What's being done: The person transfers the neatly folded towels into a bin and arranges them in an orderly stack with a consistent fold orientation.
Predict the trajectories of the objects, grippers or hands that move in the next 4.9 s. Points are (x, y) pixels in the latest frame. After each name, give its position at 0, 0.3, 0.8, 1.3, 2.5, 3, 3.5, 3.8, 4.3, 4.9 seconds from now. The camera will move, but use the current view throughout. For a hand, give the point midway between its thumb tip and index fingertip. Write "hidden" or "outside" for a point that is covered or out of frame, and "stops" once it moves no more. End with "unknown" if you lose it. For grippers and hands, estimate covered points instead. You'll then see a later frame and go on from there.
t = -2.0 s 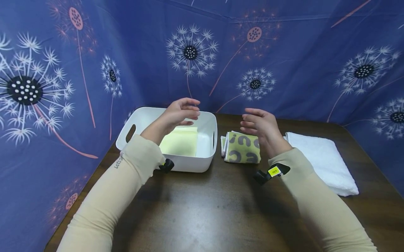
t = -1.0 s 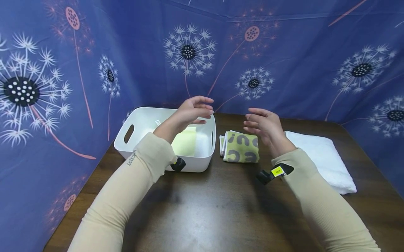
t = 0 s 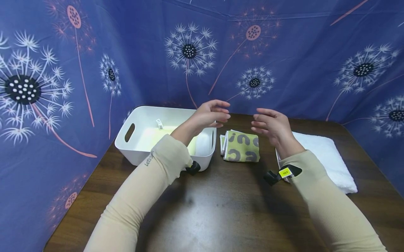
left hand: (234, 110) (238, 112) (245, 116) (248, 118) (252, 127) (250, 130) (249, 133) (247, 135) (242, 139) (238, 141)
right hand: (261, 112) (263, 112) (267, 113) (269, 115) (271, 120) (270, 123) (270, 126) (270, 128) (270, 132) (270, 138)

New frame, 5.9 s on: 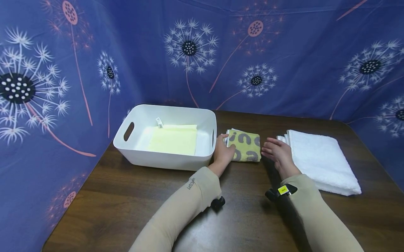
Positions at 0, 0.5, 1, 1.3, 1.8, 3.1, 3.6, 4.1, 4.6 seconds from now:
yellow-green towel with grey pattern: (243, 146) (244, 145) (244, 145) (244, 145) (245, 146) (246, 143) (248, 141) (250, 139) (253, 138)
left hand: (235, 140) (229, 139) (230, 140) (233, 140) (238, 142) (237, 138) (239, 135) (241, 134) (244, 131)

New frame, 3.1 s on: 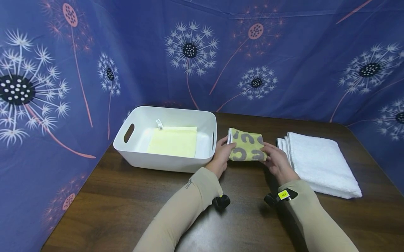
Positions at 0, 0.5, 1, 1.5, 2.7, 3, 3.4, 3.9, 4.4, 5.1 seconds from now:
yellow-green towel with grey pattern: (246, 146) (249, 143) (250, 141) (253, 140) (255, 136) (256, 135) (256, 135) (255, 134) (255, 132) (255, 131)
left hand: (237, 140) (239, 137) (242, 136) (244, 134) (246, 129) (246, 128) (246, 128) (245, 126) (245, 125) (245, 123)
right hand: (267, 146) (269, 143) (271, 141) (274, 140) (276, 135) (276, 134) (276, 135) (275, 133) (276, 132) (277, 129)

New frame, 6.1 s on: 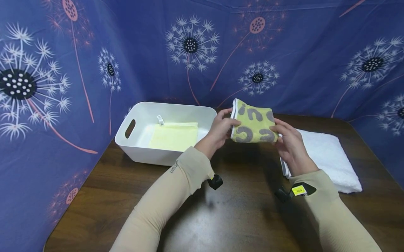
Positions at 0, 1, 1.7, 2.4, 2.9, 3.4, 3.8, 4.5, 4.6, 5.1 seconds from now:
yellow-green towel with grey pattern: (254, 123) (248, 120) (240, 119) (233, 116) (226, 114) (219, 113) (213, 112) (198, 111) (196, 111) (186, 111)
left hand: (242, 115) (235, 113) (227, 111) (220, 109) (214, 107) (207, 106) (201, 105) (187, 103) (184, 103) (174, 103)
right hand: (276, 122) (270, 118) (263, 117) (257, 116) (250, 114) (243, 113) (237, 112) (222, 110) (219, 110) (209, 110)

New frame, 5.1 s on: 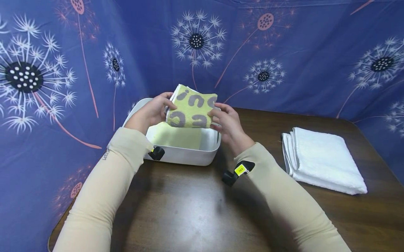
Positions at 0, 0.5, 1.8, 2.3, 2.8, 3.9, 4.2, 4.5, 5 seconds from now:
yellow-green towel with grey pattern: (192, 109) (184, 106) (179, 134) stops
left hand: (179, 100) (172, 100) (158, 105) (168, 104) (182, 103) (206, 103) (210, 103) (219, 103) (233, 106)
right hand: (215, 108) (207, 106) (208, 110) (215, 109) (228, 110) (249, 109) (257, 107) (265, 108) (276, 109)

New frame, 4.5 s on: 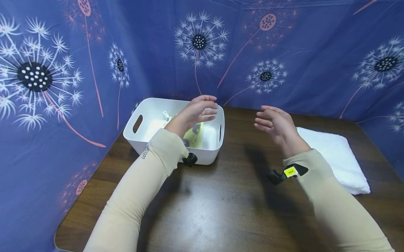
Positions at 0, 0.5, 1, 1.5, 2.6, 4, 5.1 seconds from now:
left hand: (221, 103) (235, 105) (249, 107) (261, 110) (280, 119) (295, 131) (300, 146)
right hand: (267, 107) (278, 108) (289, 108) (297, 111) (322, 120) (352, 134) (383, 147)

